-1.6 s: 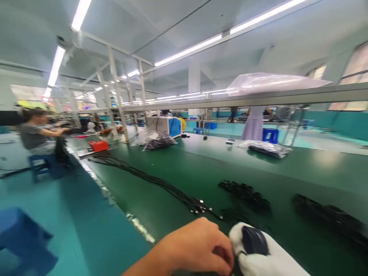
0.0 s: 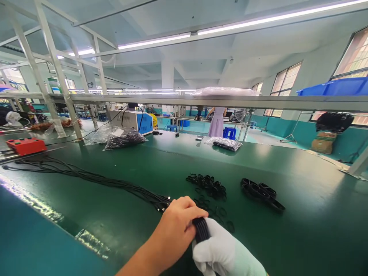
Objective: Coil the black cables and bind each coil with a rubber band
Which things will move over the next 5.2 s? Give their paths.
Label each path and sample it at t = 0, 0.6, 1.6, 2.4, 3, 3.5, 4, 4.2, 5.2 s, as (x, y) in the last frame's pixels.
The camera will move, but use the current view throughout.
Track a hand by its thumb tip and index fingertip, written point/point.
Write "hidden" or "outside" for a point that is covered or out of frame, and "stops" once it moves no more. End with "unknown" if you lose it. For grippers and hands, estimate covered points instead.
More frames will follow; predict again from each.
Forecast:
black cable: (201, 231) (200, 241) (187, 230) (191, 221) (194, 238) (190, 238) (188, 234) (188, 233) (264, 183)
left hand: (190, 224)/(206, 215) (190, 219)/(202, 219) (179, 219)/(194, 213) (183, 211)/(189, 202) (181, 220)/(189, 214) (181, 221)/(195, 217) (180, 220)/(192, 218) (180, 220)/(191, 218) unknown
right hand: (195, 251)/(189, 241) (201, 221)/(184, 237) (188, 243)/(179, 219) (197, 209)/(184, 216) (189, 216)/(182, 224) (192, 219)/(182, 229) (191, 227)/(178, 229) (194, 213)/(176, 224) (257, 178)/(259, 175)

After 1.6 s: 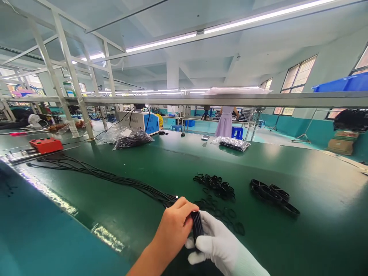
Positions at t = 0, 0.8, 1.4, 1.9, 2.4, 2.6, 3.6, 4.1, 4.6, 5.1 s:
black cable: (197, 228) (202, 219) (205, 236) (200, 236) (198, 232) (198, 231) (275, 184) hidden hidden hidden
left hand: (186, 217)/(201, 213) (190, 210)/(196, 202) (189, 219)/(197, 212) (188, 220)/(203, 216) (187, 219)/(199, 217) (187, 218)/(199, 217) unknown
right hand: (196, 241)/(187, 217) (205, 208)/(191, 215) (196, 215)/(190, 223) (199, 218)/(189, 227) (198, 226)/(186, 227) (202, 212)/(184, 222) (266, 179)/(269, 176) (256, 175)/(254, 170) (191, 210)/(188, 201) (177, 194)/(174, 199)

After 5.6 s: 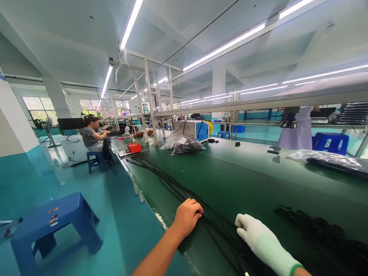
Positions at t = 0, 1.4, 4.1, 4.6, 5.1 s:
left hand: (201, 212)/(204, 214) (249, 233)/(264, 231) unknown
right hand: (243, 227)/(239, 229) outside outside unknown

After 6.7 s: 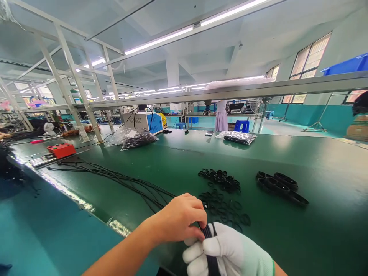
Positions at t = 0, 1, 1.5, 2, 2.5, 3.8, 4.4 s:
black cable: (210, 247) (211, 240) (218, 256) (217, 252) (212, 233) (214, 233) (230, 215)
left hand: (205, 235)/(201, 232) (206, 237)/(204, 234) (208, 242)/(221, 239) (210, 234)/(224, 240) (202, 219)/(216, 217) (194, 215)/(201, 207) (192, 196)/(199, 197)
right hand: (203, 248)/(192, 243) (205, 249)/(195, 257) (212, 263)/(197, 258) (238, 220)/(215, 227) (205, 252)/(189, 220) (203, 227)/(199, 225) (218, 206)/(216, 204)

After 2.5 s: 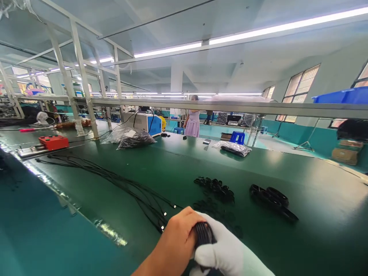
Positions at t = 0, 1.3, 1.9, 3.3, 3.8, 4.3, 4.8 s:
black cable: (205, 242) (205, 244) (222, 228) hidden (211, 233) (206, 231) (208, 221)
black rubber band: hidden hidden hidden hidden (206, 239) (213, 239) (204, 229)
left hand: (196, 227)/(209, 225) (187, 222)/(195, 214) (186, 202)/(192, 204) unknown
right hand: (198, 260)/(183, 227) (196, 235)/(191, 232) (212, 215)/(210, 212) unknown

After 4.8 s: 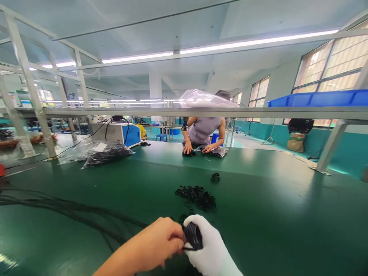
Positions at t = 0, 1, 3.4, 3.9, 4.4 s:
black cable: (194, 235) (193, 252) (233, 194) stops
left hand: (178, 245)/(183, 255) (181, 234)/(196, 231) (111, 231)/(112, 236) (110, 216)/(109, 220) (146, 217)/(153, 217)
right hand: (183, 251)/(183, 230) (195, 246)/(181, 248) unknown

